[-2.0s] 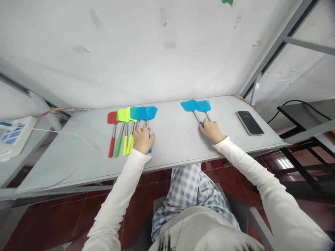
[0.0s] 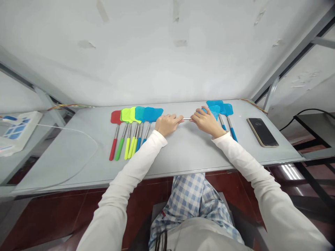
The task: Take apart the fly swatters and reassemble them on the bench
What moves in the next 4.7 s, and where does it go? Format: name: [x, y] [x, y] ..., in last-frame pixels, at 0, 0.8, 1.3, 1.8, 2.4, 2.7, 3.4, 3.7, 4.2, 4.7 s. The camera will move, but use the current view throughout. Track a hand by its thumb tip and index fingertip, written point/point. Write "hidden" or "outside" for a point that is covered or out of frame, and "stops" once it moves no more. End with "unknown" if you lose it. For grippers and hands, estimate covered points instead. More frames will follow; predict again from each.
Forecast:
blue fly swatter: [187, 119] [186, 119] [185, 119] [191, 119] [189, 119] [191, 120] [188, 120] [188, 120] [187, 125] [189, 126]
left hand: [184, 121]/[181, 121] [179, 119]/[176, 122] [177, 121]/[178, 121] [183, 125]/[174, 126] [157, 126]/[151, 127] [148, 127]/[144, 127] [150, 125]/[143, 126] [159, 126]/[151, 127] [184, 129]/[175, 129] [179, 130]/[168, 130]
right hand: [192, 121]/[192, 120] [195, 118]/[192, 119] [193, 120]/[193, 120] [200, 120]/[202, 121] [223, 114]/[227, 118] [235, 114]/[239, 117] [226, 116]/[228, 118] [218, 119]/[221, 120] [193, 127]/[195, 126] [203, 125]/[209, 126]

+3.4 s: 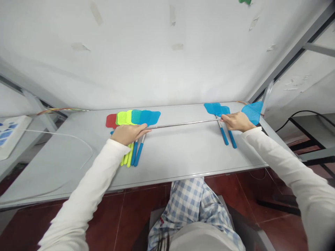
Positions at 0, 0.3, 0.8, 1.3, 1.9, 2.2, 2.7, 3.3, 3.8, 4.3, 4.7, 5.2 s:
blue fly swatter: [186, 123] [186, 124] [185, 128] [187, 130] [185, 131] [183, 131] [187, 134] [187, 125] [189, 124] [194, 127] [189, 125] [188, 123]
left hand: [147, 129]/[140, 130] [156, 130]/[148, 131] [182, 133]/[173, 133] [177, 134]/[166, 134] [182, 136]/[173, 135] [180, 135]/[172, 136] [187, 137]/[181, 136] [171, 134]/[165, 139] [182, 131]/[176, 129] [161, 136]/[157, 136] [142, 134]/[141, 132] [149, 132]/[146, 132]
right hand: [224, 119]/[225, 121] [216, 122]/[218, 123] [191, 131]/[193, 129] [201, 129]/[207, 129] [190, 131]/[196, 131] [188, 130]/[191, 128] [189, 136]/[195, 134] [208, 123]/[209, 122] [194, 127]/[199, 125] [219, 121]/[225, 122] [233, 120]/[237, 121] [225, 121]/[229, 121]

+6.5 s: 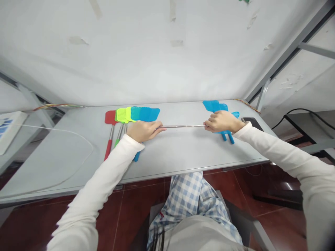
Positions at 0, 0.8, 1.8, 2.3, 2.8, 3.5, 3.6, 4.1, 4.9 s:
blue fly swatter: [184, 126] [187, 125] [214, 118] [216, 121] [212, 108] stops
blue fly swatter with telescopic handle: [147, 117] [147, 117] [146, 129] [147, 136] [175, 138] [163, 126] [155, 127] [165, 130] [165, 122]
blue mesh swatter head: hidden hidden hidden hidden [205, 124] [237, 114] [242, 116] [201, 131] [199, 117]
left hand: [166, 130]/[157, 129] [183, 127]/[180, 132] [153, 139]/[154, 134] [143, 149]/[143, 140] [170, 141]/[169, 137] [162, 130]/[159, 131] [157, 129]/[154, 131] [163, 134]/[167, 130] [175, 124]/[176, 120]
right hand: [204, 125]/[210, 126] [197, 128]/[193, 122] [215, 131]/[217, 125] [222, 134]/[222, 129] [186, 137]/[180, 131] [207, 121]/[208, 122] [209, 122]/[212, 123] [186, 136]/[184, 129] [200, 117]/[197, 116]

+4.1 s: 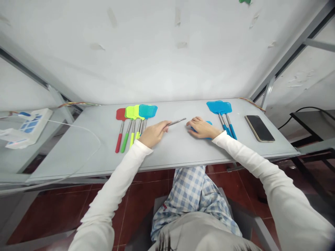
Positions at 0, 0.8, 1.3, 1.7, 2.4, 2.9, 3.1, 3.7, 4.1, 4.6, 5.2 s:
blue fly swatter with telescopic handle: [169, 124] [170, 118] [170, 118] [173, 119] [173, 119] [176, 121] [176, 121] [182, 116] [187, 119] [185, 119] [187, 121]
blue mesh swatter head: [204, 127] [202, 113] [199, 116] [198, 117] [198, 117] [201, 113] [201, 112] [216, 104] [234, 118] [257, 107] [262, 108]
left hand: [168, 128]/[171, 125] [178, 120]/[180, 116] [177, 120]/[181, 117] [178, 120]/[182, 118] [180, 121]/[183, 119] [181, 122]/[181, 120] [182, 122]/[182, 121] [177, 118]/[177, 124] [183, 121]/[182, 119] [154, 125]/[155, 121] [155, 130]/[151, 131]
right hand: [189, 131]/[188, 126] [202, 113]/[200, 113] [202, 116]/[197, 116] [203, 117]/[197, 118] [198, 118]/[194, 116] [188, 119]/[185, 120] [189, 119]/[184, 120] [203, 113]/[197, 112] [193, 122]/[196, 121] [217, 115]/[222, 116] [220, 119]/[225, 118]

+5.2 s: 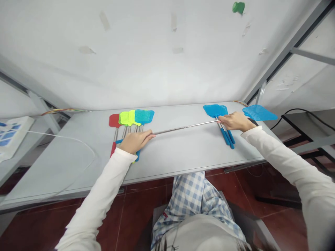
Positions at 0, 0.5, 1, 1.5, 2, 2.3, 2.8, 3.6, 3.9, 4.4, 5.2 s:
blue fly swatter with telescopic handle: [186, 127] [187, 127] [186, 126] [188, 131] [186, 130] [188, 132] [184, 135] [167, 131] [166, 130] [168, 129] [169, 129]
blue mesh swatter head: [260, 113] [239, 121] [222, 116] [223, 115] [216, 121] [216, 136] [215, 121] [202, 133] [202, 132] [201, 130] [201, 129]
left hand: [154, 136]/[148, 138] [178, 131]/[171, 132] [179, 130]/[174, 130] [182, 135]/[181, 133] [183, 134]/[179, 133] [188, 134]/[183, 134] [190, 136]/[185, 137] [180, 131]/[180, 128] stops
right hand: [219, 123]/[223, 122] [198, 129]/[202, 128] [198, 126]/[201, 125] [197, 129]/[202, 128] [194, 134]/[198, 128] [195, 133]/[201, 133] [195, 134]/[198, 133] [191, 135]/[191, 125] [201, 140]/[198, 128] [200, 128]/[198, 128] [201, 126]/[198, 126]

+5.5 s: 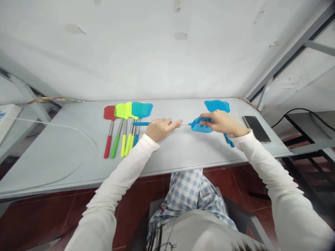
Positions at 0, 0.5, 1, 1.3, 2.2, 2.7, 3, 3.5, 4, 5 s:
blue fly swatter with telescopic handle: [167, 124] [170, 127] [170, 129] [172, 129] [175, 124] [180, 123] [182, 125] [186, 121] [191, 124] [190, 123]
blue mesh swatter head: [202, 125] [202, 126] [205, 129] [206, 128] [208, 123] [212, 120] [212, 121] [216, 115] [217, 113] [234, 112]
left hand: [180, 126]/[180, 123] [181, 129]/[181, 126] [182, 131]/[184, 129] [184, 130]/[186, 128] [182, 125]/[184, 124] [189, 125]/[191, 121] [191, 126]/[192, 123] [190, 123]/[186, 122] [192, 125]/[190, 126] [186, 125]/[185, 129]
right hand: [201, 122]/[199, 123] [201, 123]/[198, 123] [203, 125]/[201, 126] [204, 123]/[201, 124] [208, 122]/[204, 110] [210, 117]/[205, 112] [210, 119]/[205, 116] [215, 115]/[219, 101] [200, 122]/[197, 124] [201, 121]/[198, 121]

